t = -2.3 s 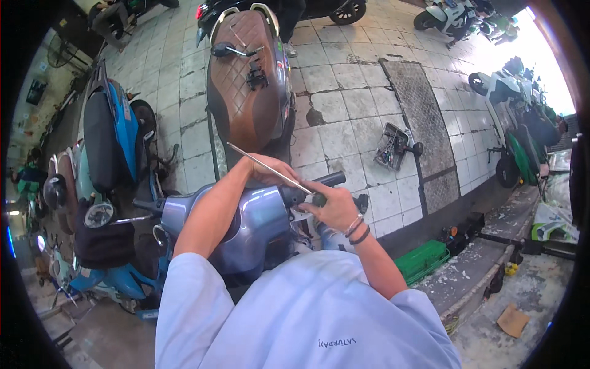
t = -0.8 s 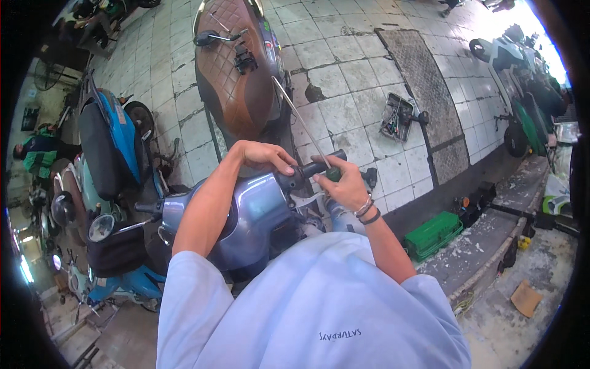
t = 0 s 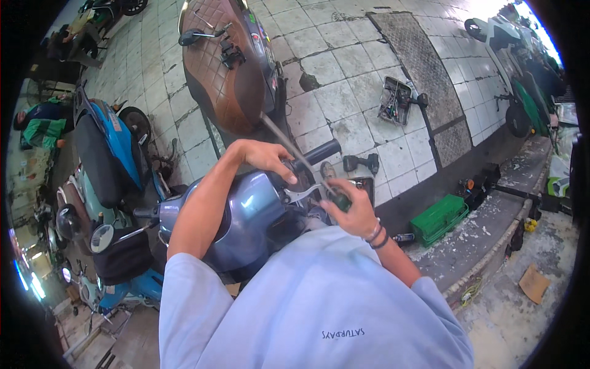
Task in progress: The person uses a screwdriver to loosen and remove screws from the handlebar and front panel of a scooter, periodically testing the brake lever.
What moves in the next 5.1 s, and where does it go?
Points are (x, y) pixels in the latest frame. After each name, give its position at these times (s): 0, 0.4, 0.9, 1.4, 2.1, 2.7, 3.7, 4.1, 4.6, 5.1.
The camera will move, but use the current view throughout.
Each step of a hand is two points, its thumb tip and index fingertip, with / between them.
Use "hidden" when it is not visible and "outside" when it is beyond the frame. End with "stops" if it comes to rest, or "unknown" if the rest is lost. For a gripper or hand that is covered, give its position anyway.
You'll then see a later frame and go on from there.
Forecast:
long screwdriver with green and black handle: (309, 166) (317, 180) (262, 160) (255, 167) (256, 157) (271, 147) (308, 232) (307, 234) (308, 230) (310, 241)
blue-grey scooter handlebar with display: (238, 203) (233, 201) (221, 206) (219, 204) (217, 207) (219, 210) (237, 203) stops
left hand: (290, 183)/(291, 169) (281, 167)/(283, 155) (277, 184)/(264, 159) (274, 188)/(268, 167) (277, 185)/(273, 166) (275, 182)/(269, 160) (263, 189)/(257, 168) (259, 196)/(253, 171) (261, 198)/(255, 173) (262, 192)/(256, 169)
right hand: (324, 199)/(328, 180) (325, 211)/(330, 203) (292, 178)/(275, 149) (292, 186)/(272, 160) (295, 182)/(281, 157) (294, 180)/(288, 148) (320, 241)/(316, 238) (314, 240)/(311, 234) (315, 235)/(311, 223) (318, 242)/(304, 251)

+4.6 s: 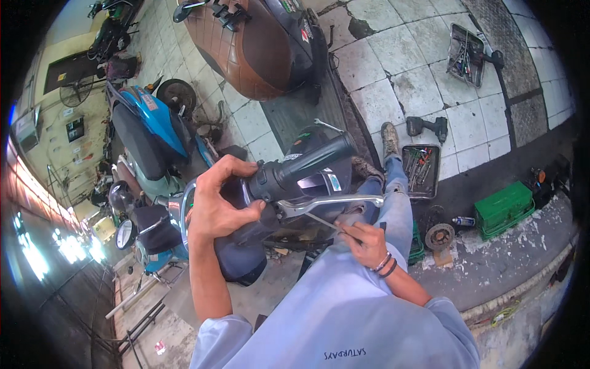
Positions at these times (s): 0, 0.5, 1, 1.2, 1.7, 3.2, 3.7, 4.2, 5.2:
long screwdriver with green and black handle: (334, 227) (333, 242) (328, 233) (337, 231) (342, 219) (336, 218) stops
blue-grey scooter handlebar with display: (226, 208) (223, 210) (217, 209) stops
left hand: (257, 203)/(250, 171) (258, 197)/(250, 168) (260, 189)/(253, 162) (264, 185)/(256, 157) (271, 178)/(262, 149) (261, 179)/(256, 151) stops
right hand: (342, 233)/(339, 219) (341, 247)/(325, 251) (337, 249)/(328, 239) (345, 248)/(339, 238) (348, 239)/(344, 225) (370, 244)/(365, 237) (373, 247)/(361, 245) (380, 251)/(360, 254) (368, 252)/(353, 254)

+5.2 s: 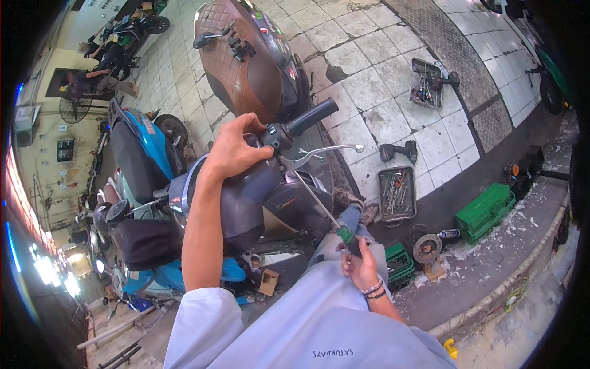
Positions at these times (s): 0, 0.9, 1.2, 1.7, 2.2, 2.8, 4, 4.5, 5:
long screwdriver with green and black handle: (327, 211) (327, 210) (329, 210) (328, 212) (328, 210) (324, 212) (325, 209) (341, 216) (351, 207)
left hand: (267, 147)/(260, 129) (267, 146)/(262, 130) (266, 146)/(261, 130) (266, 147)/(260, 132) (267, 147)/(258, 130) (268, 146)/(260, 129) (274, 145)/(262, 120) (288, 153)/(288, 133) (290, 144)/(292, 131)
right hand: (360, 236)/(346, 243) (355, 237)/(353, 236) (361, 235)/(355, 233) (356, 232)/(347, 238) (359, 225)/(348, 232) (354, 230)/(340, 241) (354, 225)/(340, 235) (368, 233)/(359, 236) (379, 229)/(372, 231)

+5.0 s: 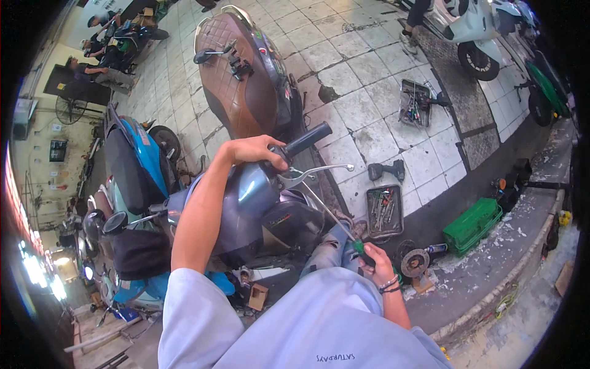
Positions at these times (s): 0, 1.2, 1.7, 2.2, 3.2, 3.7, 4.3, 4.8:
long screwdriver with green and black handle: (339, 224) (291, 144) (254, 158) (248, 159) (257, 175) (261, 154) stops
left hand: (284, 166)/(286, 153) (273, 146)/(283, 153) (275, 137)/(276, 147) (276, 142)/(285, 150) (278, 147)/(289, 154) (272, 159)/(283, 152) (277, 158)/(285, 153) (278, 162)/(284, 156)
right hand: (366, 245)/(360, 247) (285, 182)/(290, 166) (276, 169)/(271, 145) (280, 167)/(273, 146) (292, 175)/(276, 154) (290, 170)/(281, 144) stops

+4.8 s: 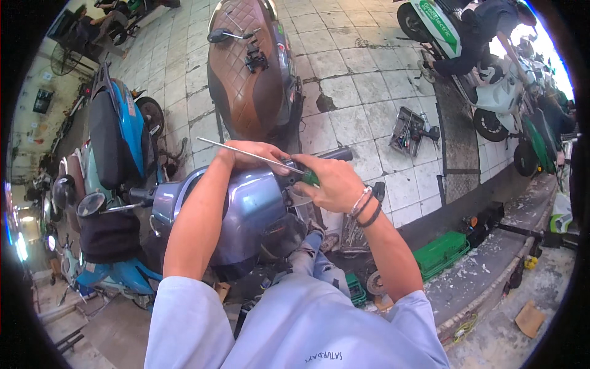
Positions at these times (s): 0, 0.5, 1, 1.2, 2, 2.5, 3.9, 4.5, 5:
long screwdriver with green and black handle: (272, 162) (266, 159) (278, 145) (273, 157) (284, 149) (252, 185) (263, 177) (274, 198) (253, 210)
blue-grey scooter handlebar with display: (233, 198) (234, 198) (232, 197) (230, 202) (195, 208) (206, 212) (206, 211) (204, 212) (197, 212)
left hand: (287, 171)/(289, 163) (288, 180)/(292, 171) (292, 176)/(298, 168) (289, 196)/(302, 181) (265, 266)/(268, 269) (283, 228)/(282, 219) (288, 233)/(289, 222) (276, 229)/(284, 222) (275, 238)/(288, 233)
right hand: (299, 185)/(297, 157) (300, 178)/(296, 156) (300, 185)/(299, 154) (297, 198)/(300, 169) (294, 185)/(299, 189) (272, 210)/(285, 204) (283, 210)/(291, 202) (290, 226)/(281, 194) (285, 228)/(281, 197)

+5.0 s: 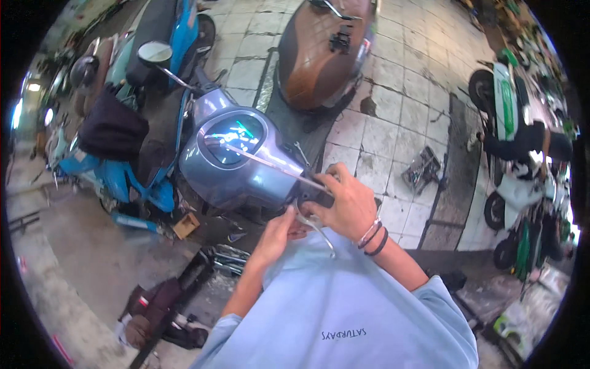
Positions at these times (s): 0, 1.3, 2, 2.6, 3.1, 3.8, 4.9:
long screwdriver with green and black handle: (290, 175) (384, 163) (330, 252) (333, 254) (321, 248) (317, 243) (299, 243)
blue-grey scooter handlebar with display: (238, 152) (258, 152) (258, 152) (257, 148) stops
left hand: (294, 208)/(304, 209) (330, 180)/(334, 151) (333, 176)/(335, 148) (330, 175)/(334, 149) (329, 176)/(335, 148) (322, 174)/(332, 147) (334, 176)/(331, 150)
right hand: (311, 205)/(321, 178) (368, 189)/(387, 177) (331, 262)/(337, 232) (336, 261)/(338, 229) (319, 249)/(318, 237) (316, 243)/(320, 240) (300, 236)/(296, 234)

